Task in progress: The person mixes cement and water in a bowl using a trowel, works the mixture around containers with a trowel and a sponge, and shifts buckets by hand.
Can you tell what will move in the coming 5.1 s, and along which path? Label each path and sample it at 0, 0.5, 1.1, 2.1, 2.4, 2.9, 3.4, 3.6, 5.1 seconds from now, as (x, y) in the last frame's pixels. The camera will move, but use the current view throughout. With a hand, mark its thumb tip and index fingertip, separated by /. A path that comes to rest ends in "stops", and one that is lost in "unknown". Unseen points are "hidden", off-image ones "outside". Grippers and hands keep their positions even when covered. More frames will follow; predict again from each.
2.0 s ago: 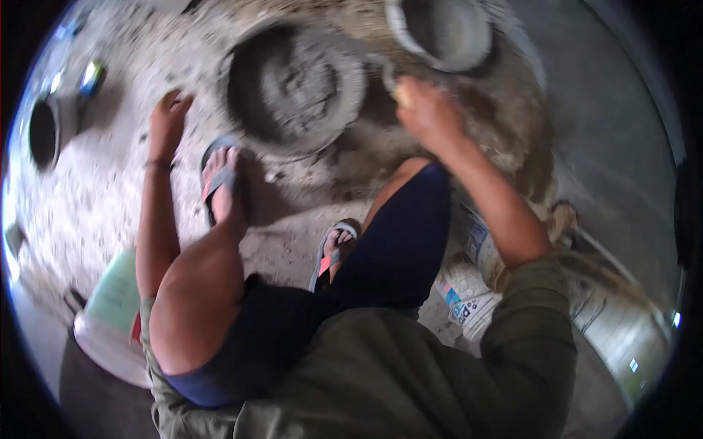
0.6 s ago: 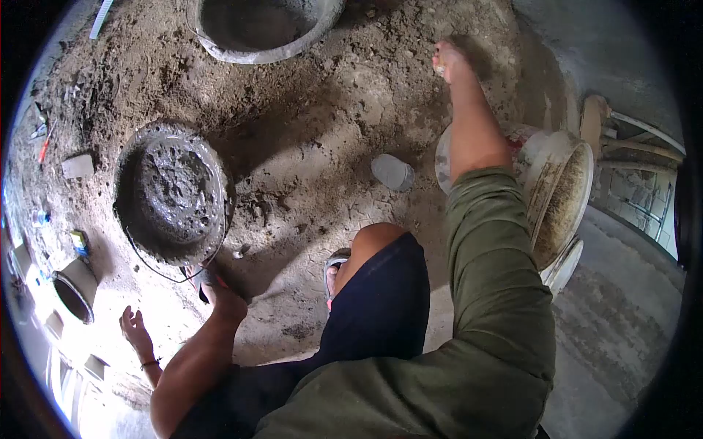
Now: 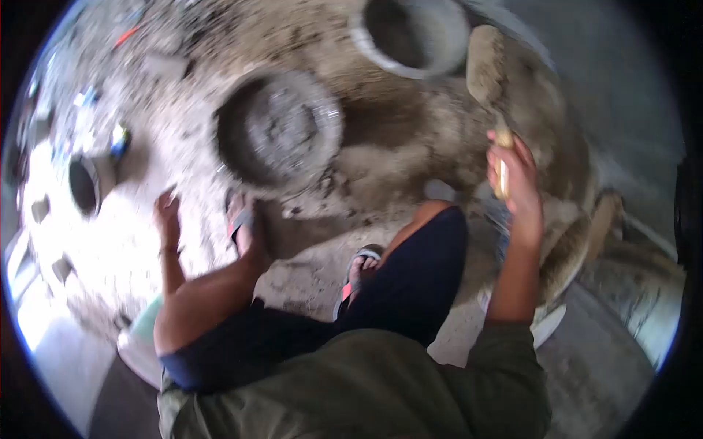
wooden-handled trowel: (494, 108) (300, 144) (246, 96) (227, 141) (225, 139) (221, 136) (216, 133) (205, 129) (213, 147)
dark mortar bucket with wire handle: (278, 132) (278, 132) (275, 132) (261, 146) (262, 146) (264, 145) (265, 145) (266, 150) (262, 160)
left hand: (175, 198)/(172, 190) (182, 203)/(176, 199) (226, 170)/(223, 160) (198, 160)/(202, 144) unknown
right hand: (490, 146)/(485, 137) (316, 176)/(322, 170) (285, 84)/(272, 81) (225, 106)/(227, 97) unknown

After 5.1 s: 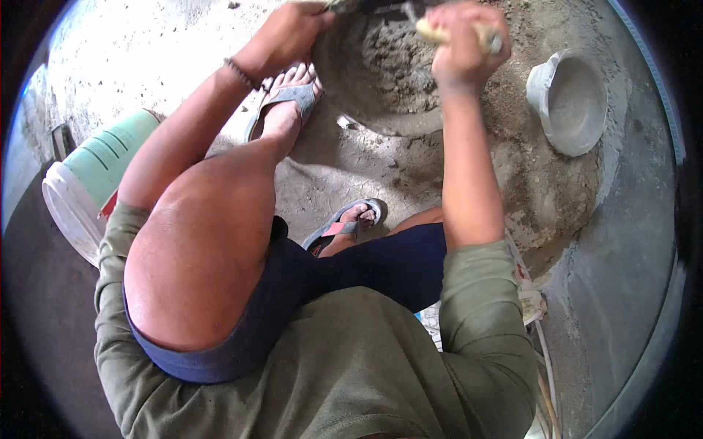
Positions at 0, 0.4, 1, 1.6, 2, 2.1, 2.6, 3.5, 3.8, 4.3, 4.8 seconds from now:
wooden-handled trowel: (423, 24) (418, 12) outside (398, 31) (408, 26) (425, 25) outside outside outside outside (477, 26)
dark mortar bucket with wire handle: (390, 64) (388, 55) (384, 44) (381, 47) (384, 49) (386, 53) (400, 35) (398, 30) stops

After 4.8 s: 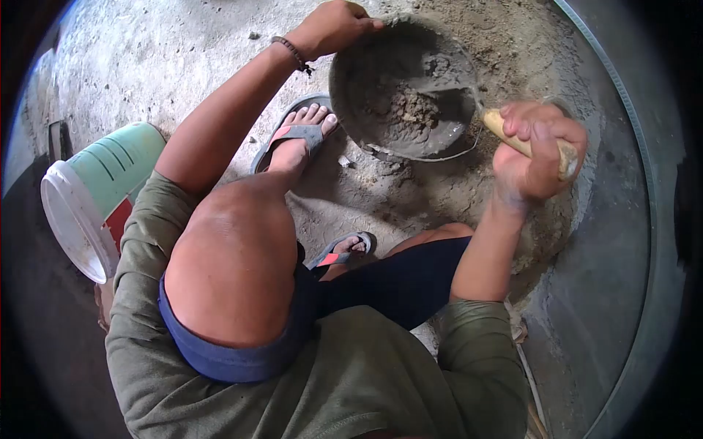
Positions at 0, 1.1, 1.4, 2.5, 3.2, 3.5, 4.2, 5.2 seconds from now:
wooden-handled trowel: (481, 108) (473, 107) (427, 89) (468, 93) (416, 60) (445, 63) hidden (410, 45)
dark mortar bucket with wire handle: (403, 88) (400, 93) (393, 91) (396, 87) (386, 90) (390, 91) hidden (390, 79)
left hand: (381, 26)/(365, 27) (369, 21)/(349, 32) (355, 38)/(344, 48) (347, 31)/(338, 38) (336, 43)/(330, 53) (341, 24)/(336, 35) unknown
right hand: (518, 114)/(531, 118) (534, 123)/(533, 124) (453, 65)/(460, 69) (520, 97)/(531, 98) (453, 62)/(460, 66) (491, 74)/(500, 76) unknown

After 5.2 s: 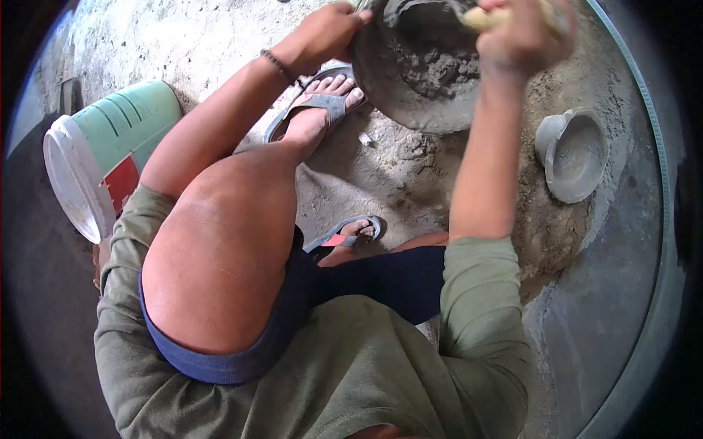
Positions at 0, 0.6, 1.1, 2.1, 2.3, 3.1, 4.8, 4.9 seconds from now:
wooden-handled trowel: (464, 18) (485, 32) (482, 53) (473, 95) (475, 24) (459, 44) (600, 153) (615, 226)
dark mortar bucket with wire handle: (428, 57) (425, 58) (424, 59) (423, 60) (416, 51) (418, 64) (420, 49) (428, 55)
right hand: outside/(519, 3) (533, 44)/(535, 49) unknown

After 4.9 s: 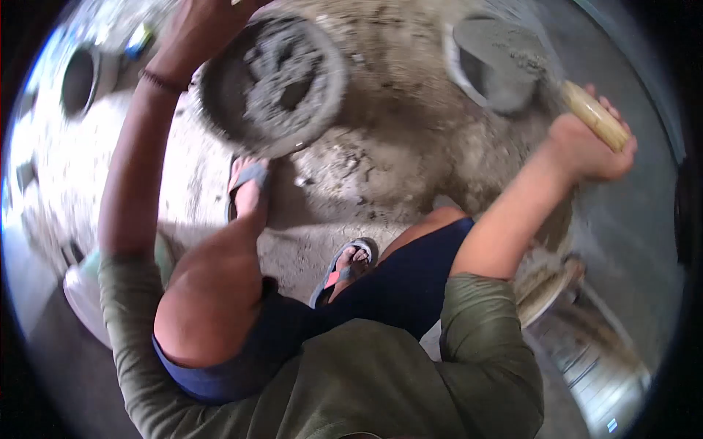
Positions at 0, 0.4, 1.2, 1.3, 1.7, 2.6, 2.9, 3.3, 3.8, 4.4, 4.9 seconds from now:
wooden-handled trowel: (549, 83) (523, 122) (532, 175) (533, 181) (543, 168) (496, 61) (484, 60) (487, 40) (448, 61) (496, 47) (500, 66)
light gray cement-coated bucket: (489, 68) (492, 71) (462, 54) (458, 53) (444, 46) (435, 47) (433, 44) (425, 42) (428, 44) (435, 46) (436, 48)
left hand: outside (486, 41)/(487, 14) unknown
right hand: (624, 134)/(613, 112) (535, 139)/(546, 138) unknown

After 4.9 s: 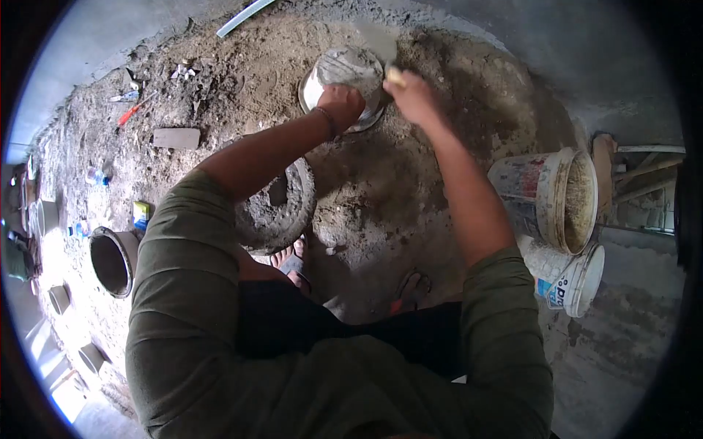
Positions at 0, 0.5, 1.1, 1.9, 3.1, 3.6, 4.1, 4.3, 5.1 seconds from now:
wooden-handled trowel: (387, 61) (381, 77) (391, 77) (444, 109) (517, 107) (453, 112) (423, 129) (416, 116) (426, 150)
light gray cement-coated bucket: (344, 87) (344, 88) (344, 88) (335, 32) (396, 81) (383, 111) (398, 120) (402, 122) (409, 135)
left hand: (347, 109)/(349, 99) (351, 111)/(348, 108) (348, 113)/(347, 106) (308, 32)/(306, 12) (369, 63)/(389, 51) (366, 70)/(367, 63) (400, 75)/(401, 70) (407, 76)/(407, 71) (418, 91)/(418, 84)
right hand: (388, 85)/(402, 85) (381, 97)/(394, 105) (385, 107)/(396, 117) (444, 123)/(433, 136) (499, 124)/(496, 126) (476, 152)/(472, 122) (441, 142)/(435, 133) (441, 138)/(424, 120) (428, 165)/(428, 159)

